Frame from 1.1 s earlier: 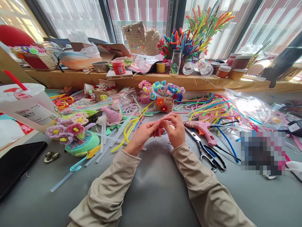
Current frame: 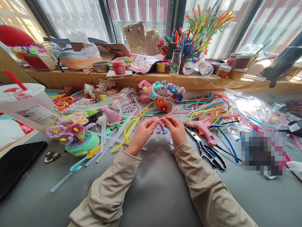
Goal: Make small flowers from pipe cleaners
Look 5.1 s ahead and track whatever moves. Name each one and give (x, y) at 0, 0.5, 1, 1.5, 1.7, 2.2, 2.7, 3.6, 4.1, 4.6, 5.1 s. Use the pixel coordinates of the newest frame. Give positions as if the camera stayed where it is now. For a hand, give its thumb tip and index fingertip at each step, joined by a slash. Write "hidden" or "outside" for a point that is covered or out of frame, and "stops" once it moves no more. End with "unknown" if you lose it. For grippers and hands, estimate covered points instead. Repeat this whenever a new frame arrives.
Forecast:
pink pipe cleaner: (161, 121) (160, 120) (160, 119) (159, 122) (159, 122) (157, 123) (161, 120) (157, 125) stops
folded pink pipe cleaners: (150, 121) (151, 121) (150, 120) (149, 121) (149, 121) (147, 120) (145, 119) (149, 120) (147, 118) (143, 116) (148, 119)
left hand: (160, 122)/(161, 123) (158, 123)/(158, 124) (159, 123)/(157, 122) (159, 122)/(158, 125) (159, 122)/(158, 124) (155, 120)/(156, 121) (153, 118)/(151, 122) (156, 121)/(155, 122) (155, 120)/(156, 118) (152, 116)/(152, 112) (158, 121)/(157, 123)
right hand: (164, 120)/(163, 121) (160, 121)/(159, 126) (161, 121)/(161, 124) (162, 121)/(162, 123) (162, 121)/(162, 123) (158, 124)/(159, 126) (173, 115)/(172, 113) (156, 126)/(155, 127) (156, 125)/(157, 128) (160, 122)/(158, 126) (158, 124)/(156, 129)

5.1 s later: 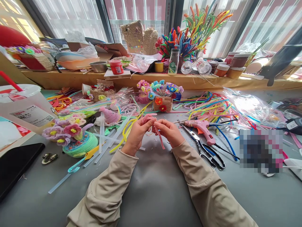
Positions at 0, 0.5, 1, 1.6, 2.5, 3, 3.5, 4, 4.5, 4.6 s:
pink pipe cleaner: (155, 125) (153, 126) (151, 123) (148, 119) (158, 118) (166, 110) (159, 114) (156, 120) stops
folded pink pipe cleaners: (146, 119) (145, 119) (142, 117) (136, 114) (155, 124) (144, 119) (143, 119) (140, 119) stops
pink pipe cleaner: (160, 139) (160, 135) (161, 133) (162, 134) (163, 136) (156, 133) stops
left hand: (156, 121)/(155, 123) (154, 120)/(155, 121) (150, 116)/(151, 116) (139, 111)/(141, 117) (163, 125)/(164, 133) (154, 119)/(155, 120) (154, 121)/(154, 120) (153, 119)/(152, 116) (153, 120)/(152, 119) (152, 120)/(152, 119)
right hand: (156, 124)/(155, 129) (155, 125)/(156, 130) (155, 125)/(155, 127) (155, 128)/(154, 131) (163, 118)/(154, 123) (167, 116)/(163, 115) (164, 118)/(161, 117) (160, 122)/(156, 121) (156, 125)/(155, 119) (157, 125)/(155, 120)

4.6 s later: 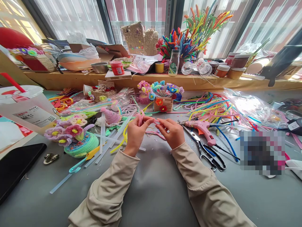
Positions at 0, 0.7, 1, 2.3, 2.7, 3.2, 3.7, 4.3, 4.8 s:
pink pipe cleaner: (156, 122) (154, 122) (154, 120) (170, 111) (161, 116) (156, 121) (154, 123) stops
folded pink pipe cleaners: (140, 120) (143, 120) (149, 124) (146, 120) (144, 120) (143, 121) (139, 120) stops
left hand: (153, 120)/(152, 120) (154, 120)/(155, 120) (160, 125)/(159, 129) (154, 119)/(157, 119) (153, 119)/(155, 119) (154, 120)/(156, 118) (151, 119)/(153, 121) stops
right hand: (157, 125)/(156, 121) (156, 125)/(154, 124) (163, 119)/(157, 120) (171, 115)/(170, 117) (163, 121)/(162, 120) (159, 125)/(157, 126) (153, 127)/(155, 124) (155, 125)/(155, 126) (156, 125)/(154, 126)

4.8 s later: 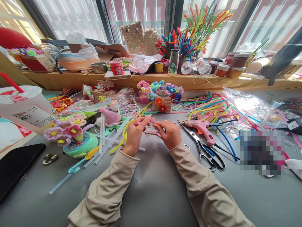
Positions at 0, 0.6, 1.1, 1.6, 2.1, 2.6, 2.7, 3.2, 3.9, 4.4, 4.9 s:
pink pipe cleaner: (153, 122) (161, 114) (152, 125) (156, 121) (157, 121) (153, 125) (154, 125) (158, 125) (156, 124) stops
folded pink pipe cleaners: (138, 121) (140, 121) (143, 123) (144, 122) (144, 123) (141, 121) (141, 121) hidden hidden hidden hidden
left hand: (150, 119)/(152, 121) (148, 116)/(154, 117) (147, 116)/(155, 121) (156, 121)/(159, 120) (158, 125)/(159, 123) (152, 121)/(151, 121) (154, 122)/(153, 121) (161, 125)/(159, 124) (159, 126)/(155, 124) (158, 124)/(158, 125) (160, 126)/(159, 125)
right hand: (155, 125)/(153, 126) (166, 118)/(164, 117) (154, 127)/(153, 132) (159, 125)/(159, 124) (163, 122)/(159, 120) (161, 124)/(159, 117) (161, 124)/(158, 119) (160, 124)/(160, 117) (159, 125)/(156, 124) (159, 122)/(156, 120) (160, 122)/(154, 120)

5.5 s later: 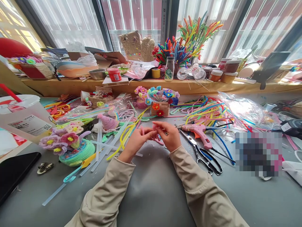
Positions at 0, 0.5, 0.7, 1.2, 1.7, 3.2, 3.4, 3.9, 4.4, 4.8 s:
pink pipe cleaner: (155, 129) (155, 130) (155, 130) (149, 130) (150, 123) (155, 125) (155, 126) (155, 128) (156, 126) (158, 124)
left hand: (158, 132)/(159, 136) (158, 134)/(159, 138) (158, 134)/(161, 135) (152, 132)/(153, 135) (154, 133)/(156, 131) (152, 130)/(152, 124) (155, 131)/(155, 126) stops
right hand: (157, 128)/(152, 123) (158, 129)/(154, 128) (158, 129)/(154, 128) (154, 133)/(148, 128) (157, 126)/(154, 127) (158, 126)/(156, 127) (158, 125)/(157, 126) (158, 126)/(157, 128) (159, 126)/(159, 126) (163, 121)/(162, 127)

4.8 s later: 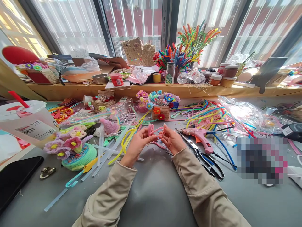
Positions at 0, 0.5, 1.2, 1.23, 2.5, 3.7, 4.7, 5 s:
pink pipe cleaner: (159, 129) (156, 126) (157, 124) (157, 124) (152, 135) (151, 134) (154, 133) (154, 130)
folded pink pipe cleaners: (151, 130) (145, 126) (142, 125) (142, 125) (141, 125) (137, 125) stops
left hand: (158, 136)/(156, 131) (154, 132)/(149, 124) (151, 131)/(147, 123) (151, 131)/(147, 123) (149, 129)/(145, 123) stops
right hand: (164, 125)/(163, 131) (164, 126)/(163, 131) (163, 128)/(160, 131) (162, 128)/(160, 131) (154, 136)/(153, 141) (153, 137)/(151, 135) (157, 135)/(156, 137) (158, 131)/(156, 131)

